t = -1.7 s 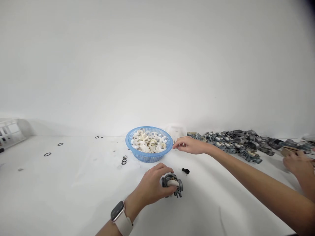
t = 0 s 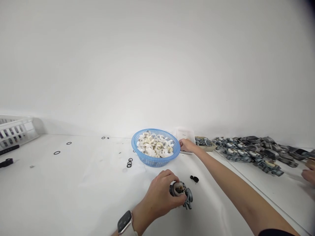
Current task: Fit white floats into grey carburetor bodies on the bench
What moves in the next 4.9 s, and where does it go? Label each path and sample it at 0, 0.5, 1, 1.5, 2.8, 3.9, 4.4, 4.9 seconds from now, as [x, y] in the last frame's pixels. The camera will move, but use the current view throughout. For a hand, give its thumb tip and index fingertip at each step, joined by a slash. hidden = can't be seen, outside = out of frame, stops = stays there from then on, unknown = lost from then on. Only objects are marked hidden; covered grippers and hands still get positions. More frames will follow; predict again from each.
grey carburetor body: [183, 195] [183, 195] [185, 193] [190, 196] [187, 197] [190, 196] [192, 199] [230, 193]
white plastic float: [178, 189] [179, 189] [182, 189] [187, 191] [185, 192] [188, 192] [192, 198] [235, 189]
left hand: [182, 197]/[180, 187] [184, 197]/[181, 189] [182, 197]/[181, 188] [184, 196]/[184, 187] [184, 195]/[183, 189] [184, 194]/[183, 191] [180, 180]/[181, 183] [180, 180]/[179, 182]
right hand: [178, 148]/[178, 146] [180, 146]/[180, 144] [189, 157]/[186, 153] [185, 181]/[182, 177] [189, 192]/[182, 182] [191, 194]/[183, 184] [189, 212]/[176, 182] [207, 197]/[198, 171]

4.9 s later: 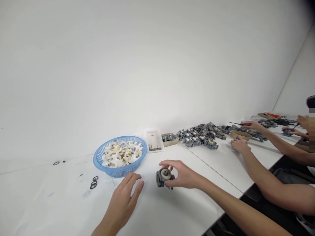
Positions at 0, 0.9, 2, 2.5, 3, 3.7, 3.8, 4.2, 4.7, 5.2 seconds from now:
grey carburetor body: [164, 178] [210, 150] hidden hidden hidden [224, 151] stops
white plastic float: [166, 174] [209, 145] hidden hidden hidden [208, 144] [208, 144] [208, 144] hidden hidden
grey carburetor body with white float: hidden [181, 135] [181, 135] [181, 135] [181, 135] [178, 134] [178, 134] [177, 134] [178, 131] [209, 147]
left hand: [141, 181]/[143, 182] [145, 189]/[145, 183] [145, 190]/[145, 181] [145, 191]/[144, 181] [145, 189]/[145, 180] [150, 193]/[147, 182] [150, 193]/[147, 182] unknown
right hand: [166, 186]/[159, 166] [207, 149]/[208, 145] unknown

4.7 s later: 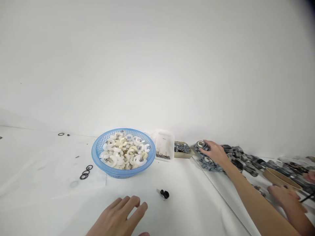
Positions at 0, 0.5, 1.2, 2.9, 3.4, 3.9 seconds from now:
grey carburetor body with white float: [201, 147] [245, 188] [241, 184] [231, 180] hidden hidden
right hand: [200, 148]/[202, 141] [238, 183]/[241, 177] [229, 176]/[233, 173] [226, 166]/[226, 156] [252, 197]/[258, 192] [238, 183]/[241, 181]

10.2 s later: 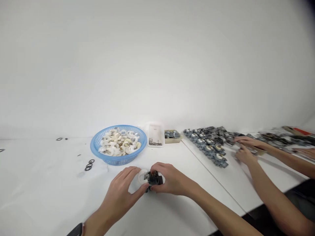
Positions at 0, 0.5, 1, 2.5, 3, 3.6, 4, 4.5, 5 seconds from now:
grey carburetor body: [154, 179] [154, 186] [151, 190] [150, 188] [152, 188] [153, 189] [152, 188] [151, 193] [152, 197]
white plastic float: [143, 176] [146, 184] [148, 185] [147, 184] [149, 185] [149, 185] [149, 185] [148, 190] [148, 194]
thin metal pin: hidden hidden hidden [157, 160] [153, 176] [154, 182] [155, 172] [146, 170] hidden
left hand: [144, 182]/[142, 172] [148, 191]/[145, 177] [150, 191]/[147, 180] [148, 190]/[147, 183] [150, 188]/[147, 184] [151, 188]/[147, 184] [150, 187]/[147, 185] [150, 200]/[150, 182] [151, 209]/[152, 186]
right hand: [153, 190]/[151, 177] [150, 207]/[146, 181] [170, 168]/[166, 155] [155, 162]/[155, 160] [154, 177]/[153, 174] [157, 186]/[153, 179] [159, 173]/[154, 173] [156, 173]/[148, 172] [142, 169]/[136, 172]

